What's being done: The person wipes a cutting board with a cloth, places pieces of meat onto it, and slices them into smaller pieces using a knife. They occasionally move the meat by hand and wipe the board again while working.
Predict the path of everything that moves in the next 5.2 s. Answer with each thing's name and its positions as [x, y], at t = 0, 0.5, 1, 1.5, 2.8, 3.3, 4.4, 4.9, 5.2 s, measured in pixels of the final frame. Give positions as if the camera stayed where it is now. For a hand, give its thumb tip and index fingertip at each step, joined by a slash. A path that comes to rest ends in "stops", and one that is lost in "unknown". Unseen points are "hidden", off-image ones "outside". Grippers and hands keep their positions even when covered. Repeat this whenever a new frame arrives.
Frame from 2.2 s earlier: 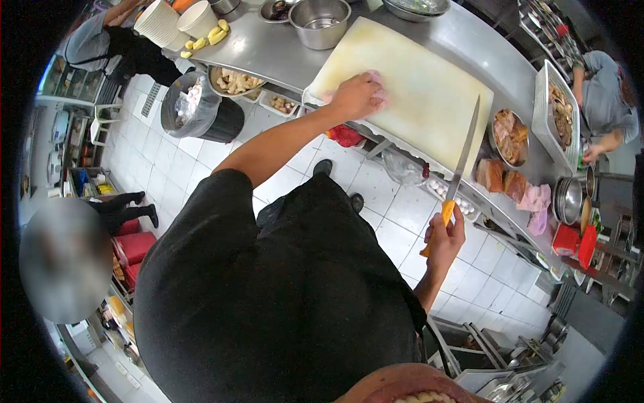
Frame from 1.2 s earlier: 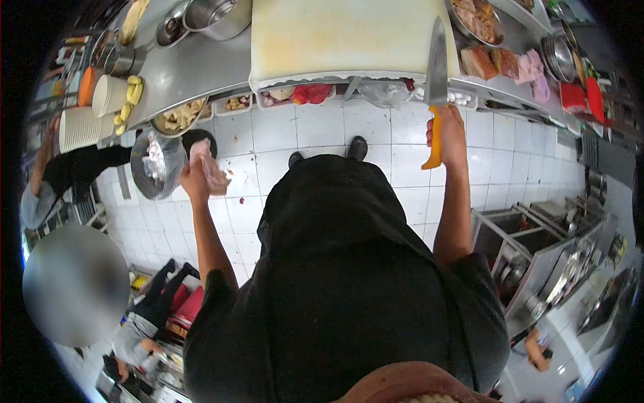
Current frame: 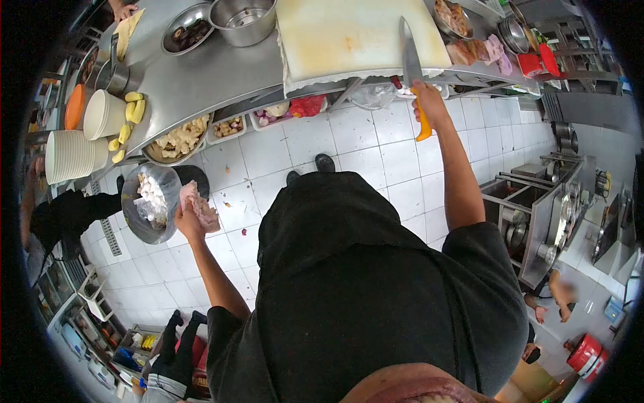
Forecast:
large knife with orange handle: [414, 77] [421, 74] [428, 72] [398, 70] [297, 120] [168, 186] [233, 168] [430, 87] [431, 75]
pale pink cloth: [200, 209] [205, 217] [205, 221] [206, 209] [233, 273] [251, 296] [194, 178] [214, 170] [223, 177]
left hand: [187, 200]/[190, 197] [191, 209]/[193, 208] [191, 210]/[195, 209] [194, 201]/[196, 201] [218, 269]/[222, 272] [239, 297]/[244, 296] [182, 174]/[185, 161] [197, 164]/[200, 153] [207, 173]/[207, 161]
right hand: [413, 80]/[410, 91] [420, 77]/[418, 88] [428, 76]/[423, 84] [399, 74]/[397, 85] [305, 126]/[317, 132] [179, 183]/[175, 180] [261, 184]/[241, 173] [432, 100]/[431, 101] [432, 77]/[430, 84]

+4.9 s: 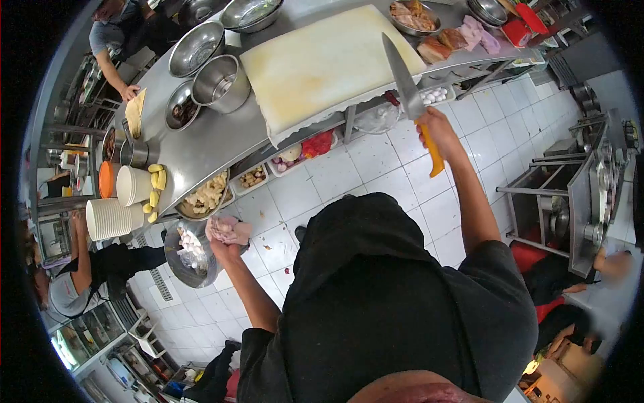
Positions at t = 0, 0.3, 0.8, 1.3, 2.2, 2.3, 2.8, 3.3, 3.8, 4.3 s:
large knife with orange handle: [414, 104] [418, 86] [352, 102] [347, 104] [382, 89] [414, 81] [379, 88] [307, 133] [257, 172] [210, 225]
pale pink cloth: [228, 231] [237, 235] [239, 241] [231, 256] [226, 269] [227, 275] [228, 269] [227, 269] [247, 283] [266, 302]
left hand: [211, 227]/[213, 217] [222, 235]/[220, 223] [224, 241]/[223, 229] [215, 257]/[214, 246] [209, 269]/[209, 257] [208, 275]/[208, 263] [211, 270]/[210, 258] [212, 271]/[212, 258] [233, 292]/[232, 283] [258, 316]/[253, 307]
right hand: [420, 119]/[419, 119] [418, 88]/[420, 97] [353, 103]/[359, 114] [349, 104]/[355, 117] [382, 88]/[384, 100] [408, 80]/[410, 91] [376, 89]/[380, 100] [305, 136]/[315, 143] [259, 172]/[267, 173] [220, 222]/[213, 221]

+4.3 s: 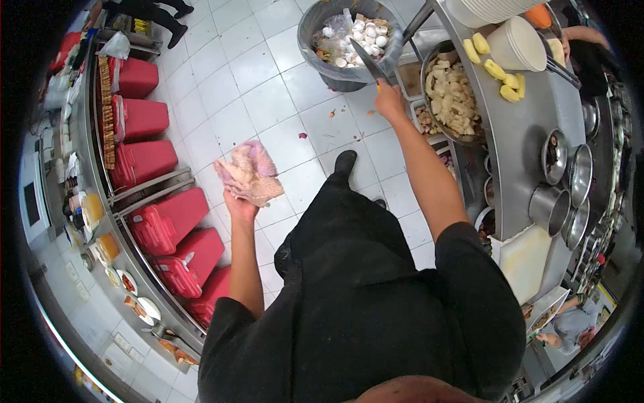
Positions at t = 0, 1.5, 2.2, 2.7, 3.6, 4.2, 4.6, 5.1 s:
large knife with orange handle: [376, 74] [477, 337] [461, 351] [502, 347] [492, 357] stops
pale pink cloth: [250, 174] [501, 269] [501, 281] [538, 183] [531, 180] stops
left hand: [225, 174]/[238, 159] [514, 292]/[532, 271] [496, 291]/[502, 296] [547, 203]/[563, 201] [517, 351]/[519, 351] [521, 348]/[522, 347] [524, 358]/[527, 356] [520, 351]/[523, 348]
right hand: [380, 93]/[383, 78] [438, 349]/[456, 345] [432, 356]/[446, 354] [476, 354]/[487, 351] [476, 362]/[487, 358] stops

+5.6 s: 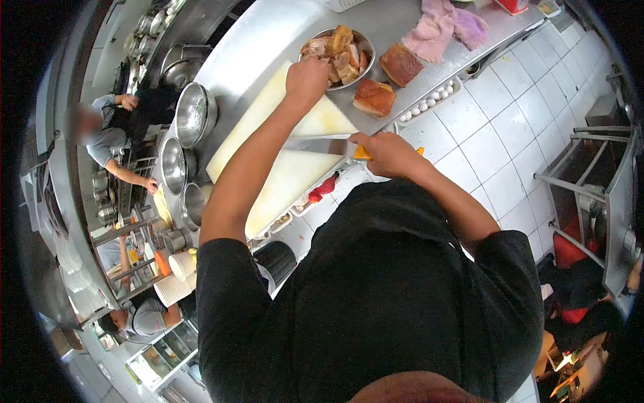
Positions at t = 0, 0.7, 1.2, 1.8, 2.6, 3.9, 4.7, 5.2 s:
large knife with orange handle: [340, 146] [337, 128] [315, 134] [300, 135] [288, 127] [294, 145] stops
small piece of cooked meat: hidden [268, 90] [294, 138] [305, 139] [305, 140] stops
left hand: [319, 72]/[316, 74] [251, 93]/[256, 90] [277, 133]/[273, 128] [295, 140]/[294, 135] stops
right hand: [376, 162]/[357, 140] [367, 149]/[356, 130] [328, 147]/[322, 125] [310, 144]/[294, 118] [302, 143]/[292, 115] [297, 158]/[289, 126] [305, 168]/[289, 135] [302, 166]/[289, 133]

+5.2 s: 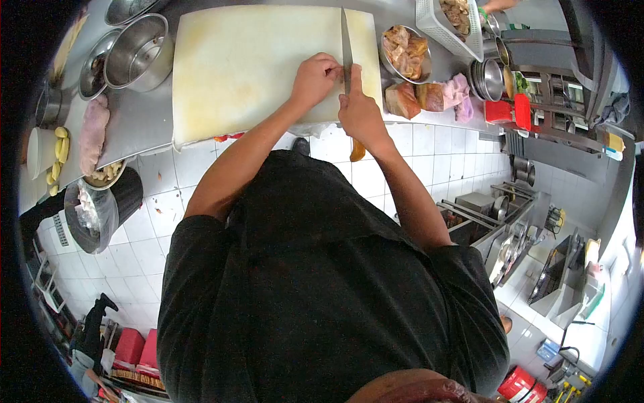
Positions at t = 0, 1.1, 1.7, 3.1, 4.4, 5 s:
large knife with orange handle: [348, 79] [384, 74] [385, 78] [349, 95] [356, 85] [352, 105]
small piece of cooked meat: [341, 78] [358, 75] stops
larger flat piece of cooked meat: hidden hidden hidden [297, 74] [332, 78] [333, 82]
left hand: [337, 71]/[338, 68] [404, 49]/[415, 45] [418, 42]/[418, 41] [294, 83]/[288, 68] [328, 66]/[328, 59] [330, 66]/[331, 63]
right hand: [344, 100]/[360, 67] [380, 94]/[389, 69] [384, 95]/[388, 69] [348, 113]/[359, 83] [355, 102]/[366, 72] [349, 120]/[363, 87]

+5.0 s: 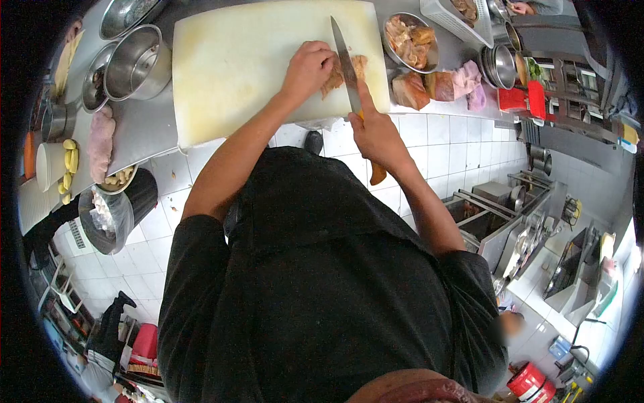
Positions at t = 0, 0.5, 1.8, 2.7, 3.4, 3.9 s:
large knife with orange handle: [355, 99] [359, 72] [343, 71] [345, 88] [348, 83] [346, 66]
right hand: [352, 115]/[365, 80] [357, 89]/[368, 58] [342, 91]/[353, 54] [343, 107]/[356, 70] [346, 107]/[358, 68] [345, 80]/[357, 47]

